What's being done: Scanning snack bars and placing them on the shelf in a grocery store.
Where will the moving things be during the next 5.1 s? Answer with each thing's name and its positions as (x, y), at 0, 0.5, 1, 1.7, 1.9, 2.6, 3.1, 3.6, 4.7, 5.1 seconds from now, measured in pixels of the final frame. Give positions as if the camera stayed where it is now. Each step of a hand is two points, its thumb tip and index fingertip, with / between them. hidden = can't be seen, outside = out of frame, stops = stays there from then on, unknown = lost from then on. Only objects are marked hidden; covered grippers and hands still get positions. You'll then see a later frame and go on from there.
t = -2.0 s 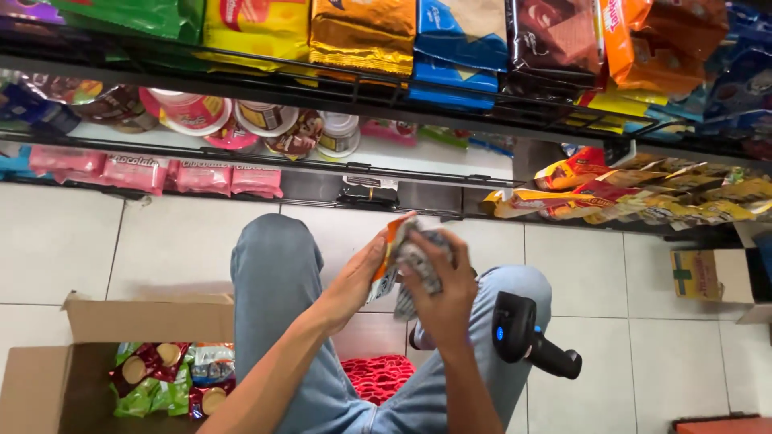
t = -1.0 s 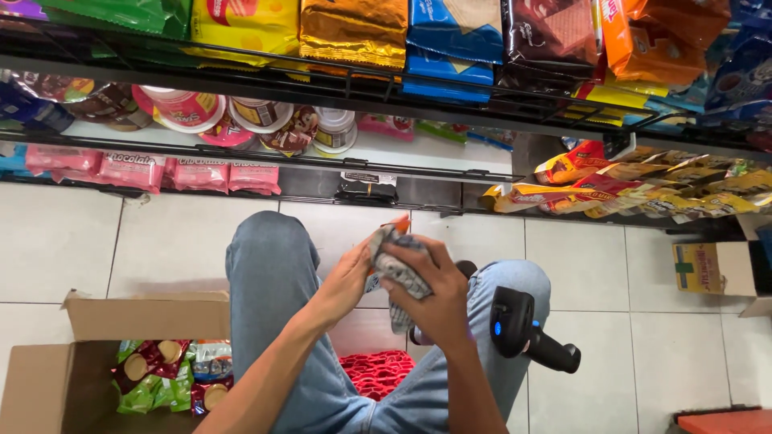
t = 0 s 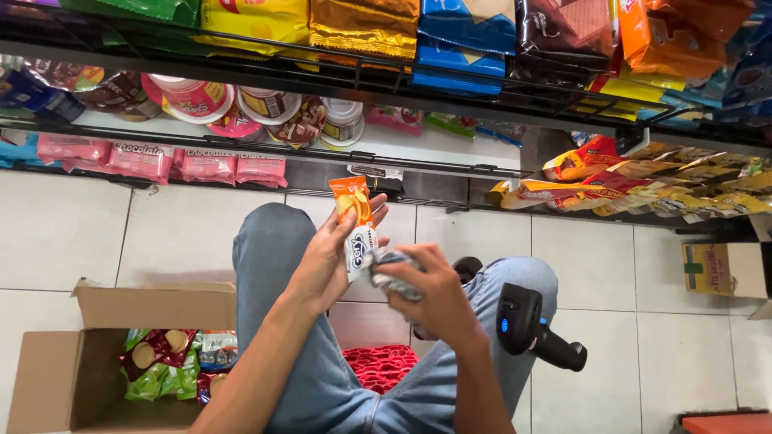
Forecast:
orange and white snack bar: (356, 227) (362, 224) (359, 233) (379, 240) (381, 259) (382, 249) (364, 246) (359, 222) (350, 186) (359, 193)
checkered cloth: (396, 275) (398, 287) (372, 290) (391, 284) (416, 261) (399, 277) (397, 288) (366, 273) (254, 287) (254, 287)
black barcode scanner: (531, 328) (531, 328) (531, 328) (531, 328) (531, 328) (531, 328) (531, 328) (531, 328) (519, 336) (471, 307)
left hand: (350, 212)/(365, 192) (354, 218)/(367, 205) (341, 208)/(389, 211) (363, 217)/(405, 221) (373, 232)/(403, 237) (371, 229)/(410, 241) (357, 214)/(401, 210) (343, 209)/(390, 214) (343, 198)/(333, 168) (357, 206)/(342, 183)
right hand: (385, 296)/(378, 269) (386, 293)/(384, 260) (369, 311)/(363, 277) (378, 301)/(375, 274) (396, 276)/(406, 247) (384, 289)/(388, 261) (386, 301)/(390, 270) (356, 294)/(364, 259) (502, 357)/(538, 313) (455, 321)/(449, 311)

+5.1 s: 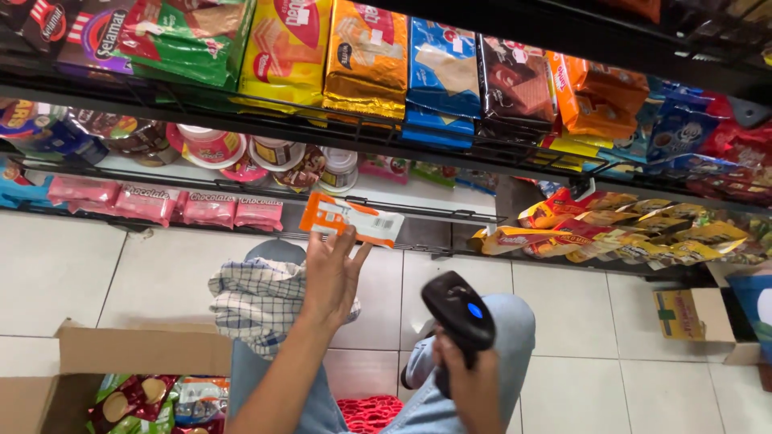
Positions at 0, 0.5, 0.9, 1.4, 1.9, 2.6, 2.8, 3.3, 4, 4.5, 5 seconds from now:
orange and white snack bar: (352, 221) (354, 225) (356, 227) (354, 226) (355, 250) (404, 243) (478, 276) (537, 365) outside outside (604, 32)
black barcode scanner: (457, 323) (434, 305) (452, 317) (443, 317) (505, 339) (507, 373) stops
left hand: (351, 230)/(337, 213) (351, 236)/(337, 219) (353, 238)/(339, 219) (350, 237)/(339, 219) (334, 224)/(374, 210) (401, 221)/(435, 227) (484, 292)/(469, 262) (559, 278)/(575, 182) outside outside outside
right hand: (444, 338)/(438, 330) (418, 314)/(413, 307) (436, 327)/(430, 320) (428, 327)/(422, 321) (496, 364)/(520, 327) (551, 364)/(581, 313) (541, 374)/(580, 332) (622, 398)/(623, 376) outside (726, 13)/outside (683, 19)/outside

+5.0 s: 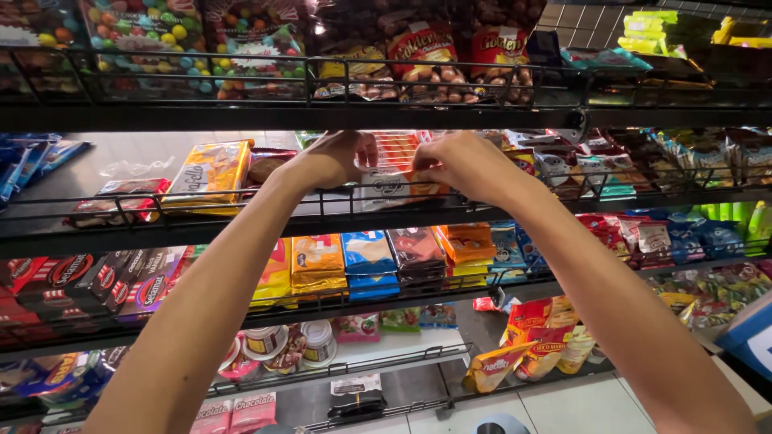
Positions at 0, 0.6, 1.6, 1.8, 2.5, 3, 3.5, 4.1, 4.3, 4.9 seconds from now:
checkered cloth: hidden hidden outside outside outside outside (377, 420) (409, 392) (414, 402) (400, 354)
orange and white snack bar: outside outside outside outside outside outside outside (386, 375) (388, 377) (377, 368)
left hand: (367, 179)/(369, 163) (367, 157)/(365, 153) outside outside outside outside outside (387, 381)/(390, 365) (387, 387)/(392, 373) (374, 372)/(379, 352)
right hand: (422, 177)/(417, 168) (423, 172)/(415, 163) outside outside outside outside (364, 386)/(358, 359) (395, 359)/(395, 353) (399, 356)/(400, 362) (392, 357)/(390, 334)

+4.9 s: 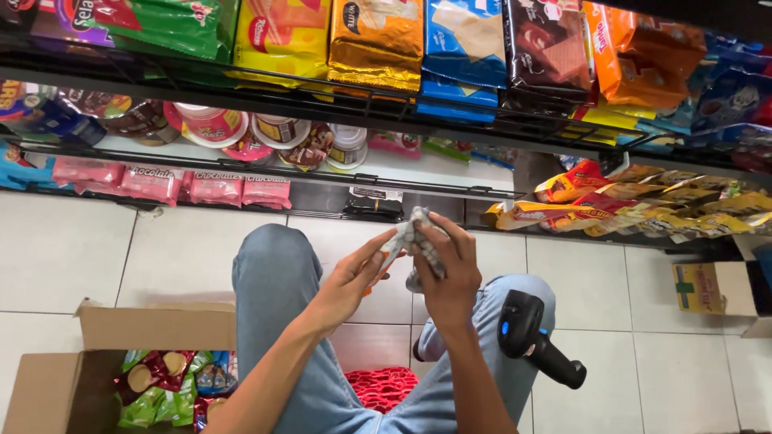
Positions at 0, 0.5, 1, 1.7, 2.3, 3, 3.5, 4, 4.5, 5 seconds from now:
checkered cloth: (422, 247) (400, 263) (384, 271) (391, 280) (401, 293) (396, 257) (389, 266) (370, 283) (407, 252) (362, 300)
orange and white snack bar: (388, 253) (382, 251) (373, 241) (358, 237) (355, 238) (369, 261) (367, 278) (360, 240) (378, 261) (273, 223)
left hand: (383, 257)/(395, 229) (377, 256)/(385, 226) (359, 239)/(373, 213) (350, 232)/(361, 205) (349, 226)/(365, 203) (350, 228)/(387, 215) (366, 237)/(399, 234) (339, 221)/(379, 208) (377, 247)/(394, 241) (241, 203)/(282, 169)
right hand: (412, 252)/(421, 228) (393, 268)/(401, 242) (375, 282)/(378, 253) (388, 296)/(376, 271) (389, 300)/(383, 272) (384, 281)/(386, 245) (383, 277)/(384, 244) (364, 298)/(359, 265) (395, 261)/(402, 228) (350, 308)/(339, 277)

